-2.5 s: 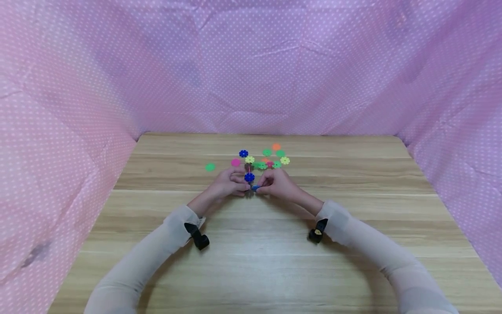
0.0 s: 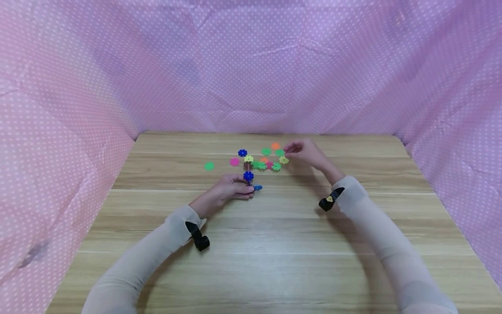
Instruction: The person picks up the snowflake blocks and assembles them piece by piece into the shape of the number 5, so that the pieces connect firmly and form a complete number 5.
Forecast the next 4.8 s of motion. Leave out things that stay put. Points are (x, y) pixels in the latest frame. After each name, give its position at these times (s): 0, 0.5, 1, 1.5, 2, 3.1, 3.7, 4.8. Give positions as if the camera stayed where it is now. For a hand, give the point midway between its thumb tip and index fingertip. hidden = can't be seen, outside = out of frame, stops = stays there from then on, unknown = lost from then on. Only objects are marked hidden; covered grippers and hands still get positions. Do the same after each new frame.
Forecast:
yellow snowflake block: (284, 160) (283, 160) (285, 161) (284, 164) (273, 183) (270, 183) (268, 185) (266, 187)
right hand: (284, 154) (284, 160) (286, 161) (284, 163) (273, 183) (270, 183) (270, 185) (268, 188)

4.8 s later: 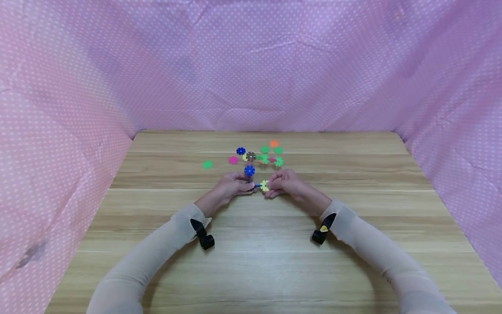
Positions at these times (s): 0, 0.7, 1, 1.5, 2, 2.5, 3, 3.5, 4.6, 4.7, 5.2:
green snowflake block: (278, 151) (278, 151) (278, 151) (278, 151) (278, 151) (278, 151) (278, 151) (277, 151) (280, 155) (280, 154) (272, 175)
right hand: (266, 187) (267, 187) (266, 187) (264, 184) (261, 184) (273, 167) (280, 153) (276, 152) (280, 154) (280, 154) (273, 178)

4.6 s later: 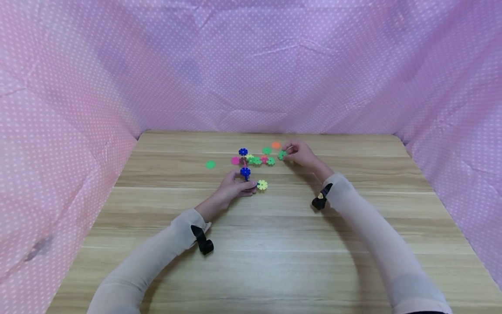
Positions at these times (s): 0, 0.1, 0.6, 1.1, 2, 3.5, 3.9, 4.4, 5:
multicolored snowflake block assembly: (246, 172) (245, 170) (242, 169) (244, 168) (248, 173) (253, 188) (249, 191) stops
light blue snowflake block: (258, 183) (257, 183) (254, 180) (256, 179) (260, 181) (266, 188) (264, 194) stops
green snowflake block: (282, 155) (282, 154) (273, 174) (270, 178) (272, 179) (277, 180) (275, 182) stops
left hand: (249, 179) (248, 178) (246, 176) (248, 174) (255, 180) (268, 180) stops
right hand: (282, 154) (282, 154) (274, 177) (272, 183) (274, 182) (279, 182) (277, 184) stops

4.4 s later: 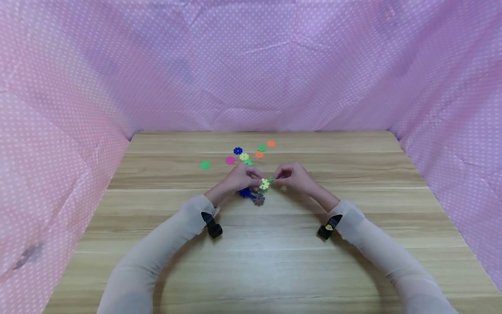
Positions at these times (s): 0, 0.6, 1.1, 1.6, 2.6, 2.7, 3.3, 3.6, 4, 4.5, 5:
multicolored snowflake block assembly: (246, 192) (243, 193) (246, 193) (246, 192) (245, 191) (245, 191) (245, 190) (245, 190) (246, 187) (246, 184) (248, 182)
light blue snowflake block: (261, 192) (258, 192) (262, 187) (260, 183) (261, 183) (261, 183) (260, 182) (260, 181) (260, 177) (261, 175) (263, 175)
yellow snowflake block: (264, 184) (261, 184) (263, 179) (260, 175) (261, 175) (261, 175) (260, 173) (259, 173) (260, 170) stops
green snowflake block: (262, 148) (262, 148) (262, 148) (262, 148) (261, 148) (261, 148) (264, 149) (268, 150) (272, 151) (271, 155) (271, 156)
left hand: (261, 182) (259, 181) (261, 177) (258, 174) (259, 174) (259, 173) (258, 172) (258, 171) (258, 168) (257, 165) (261, 164)
right hand: (272, 182) (268, 182) (268, 174) (265, 149) (259, 149) (259, 149) (264, 149) (269, 148) (272, 149) (271, 152) (271, 153)

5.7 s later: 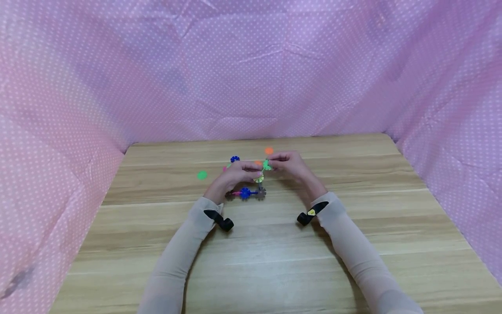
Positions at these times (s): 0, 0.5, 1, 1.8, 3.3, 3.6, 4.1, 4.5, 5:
orange snowflake block: (269, 151) (269, 151) (269, 151) (269, 151) (274, 160) (271, 163) (266, 165) stops
left hand: (261, 172) (260, 171) (261, 170) (260, 169) (258, 167) (257, 166) stops

